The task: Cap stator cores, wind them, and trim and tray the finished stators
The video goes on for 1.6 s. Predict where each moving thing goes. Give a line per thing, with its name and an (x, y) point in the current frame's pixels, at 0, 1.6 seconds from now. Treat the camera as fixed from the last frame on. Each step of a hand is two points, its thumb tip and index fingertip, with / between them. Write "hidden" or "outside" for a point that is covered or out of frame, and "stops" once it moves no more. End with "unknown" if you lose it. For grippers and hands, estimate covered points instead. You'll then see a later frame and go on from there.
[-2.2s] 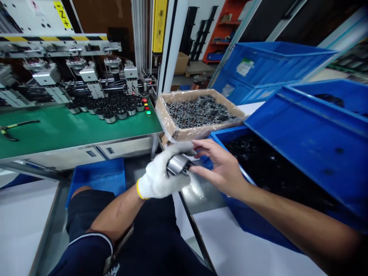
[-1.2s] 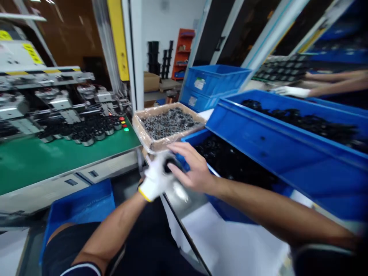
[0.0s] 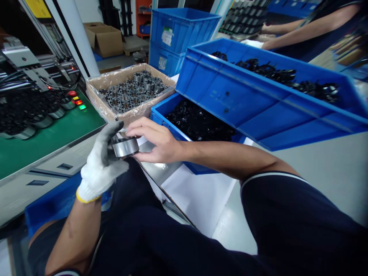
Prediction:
steel stator core with black cap: (125, 146) outside
left hand: (131, 160)/(117, 126) outside
right hand: (131, 151)/(126, 139) (128, 146)/(116, 134)

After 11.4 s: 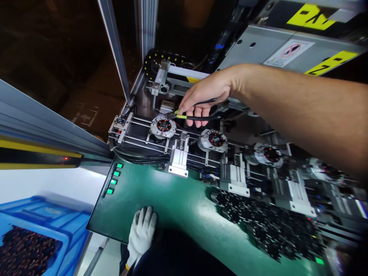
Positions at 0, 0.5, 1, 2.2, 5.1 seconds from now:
black and yellow wire cutters: (185, 116) (183, 114) (178, 114) (258, 134) (355, 187)
left hand: (156, 225)/(155, 214) (157, 225)/(156, 215) (158, 225)/(156, 214) (156, 223)/(155, 214) (161, 223)/(165, 214)
right hand: (179, 113)/(182, 122) (177, 113)/(180, 121) (170, 112)/(177, 122) (239, 135)/(252, 140) (353, 195)/(334, 200)

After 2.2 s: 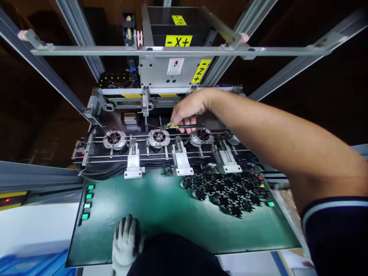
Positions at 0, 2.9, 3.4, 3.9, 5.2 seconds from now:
black and yellow wire cutters: (177, 126) (228, 144) (228, 124) (227, 126) (217, 127)
left hand: (139, 230)/(136, 220) (144, 227)/(145, 217) (142, 229)/(140, 219) stops
right hand: (166, 131)/(176, 131) (226, 150)/(224, 156) (224, 118)/(254, 117) (222, 118)/(250, 117) (207, 130)/(214, 130)

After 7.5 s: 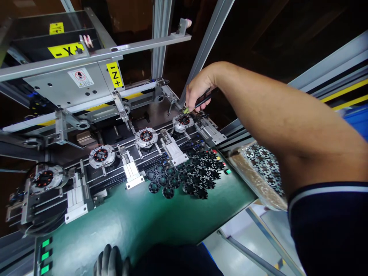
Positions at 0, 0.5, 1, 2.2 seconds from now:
black and yellow wire cutters: (191, 108) (190, 110) (147, 223) (150, 221)
right hand: (185, 114)/(194, 111) (182, 116)/(191, 113) (158, 232)/(145, 221) (148, 232)/(142, 217)

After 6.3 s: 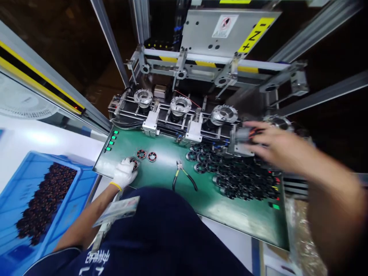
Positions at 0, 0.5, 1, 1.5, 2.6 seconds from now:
copper-wound stator: (245, 135) (153, 168) hidden hidden (150, 173)
steel stator core with black cap: (192, 156) (192, 156) (194, 156) (152, 167) (142, 95)
left hand: (136, 170)/(135, 165) (149, 165)/(148, 156) (151, 172)/(149, 161) (160, 175)/(156, 155) (128, 169)/(125, 163)
right hand: (221, 155)/(221, 155) (158, 172)/(158, 168) (189, 162)/(186, 160) (159, 177)/(156, 173) (145, 98)/(142, 99)

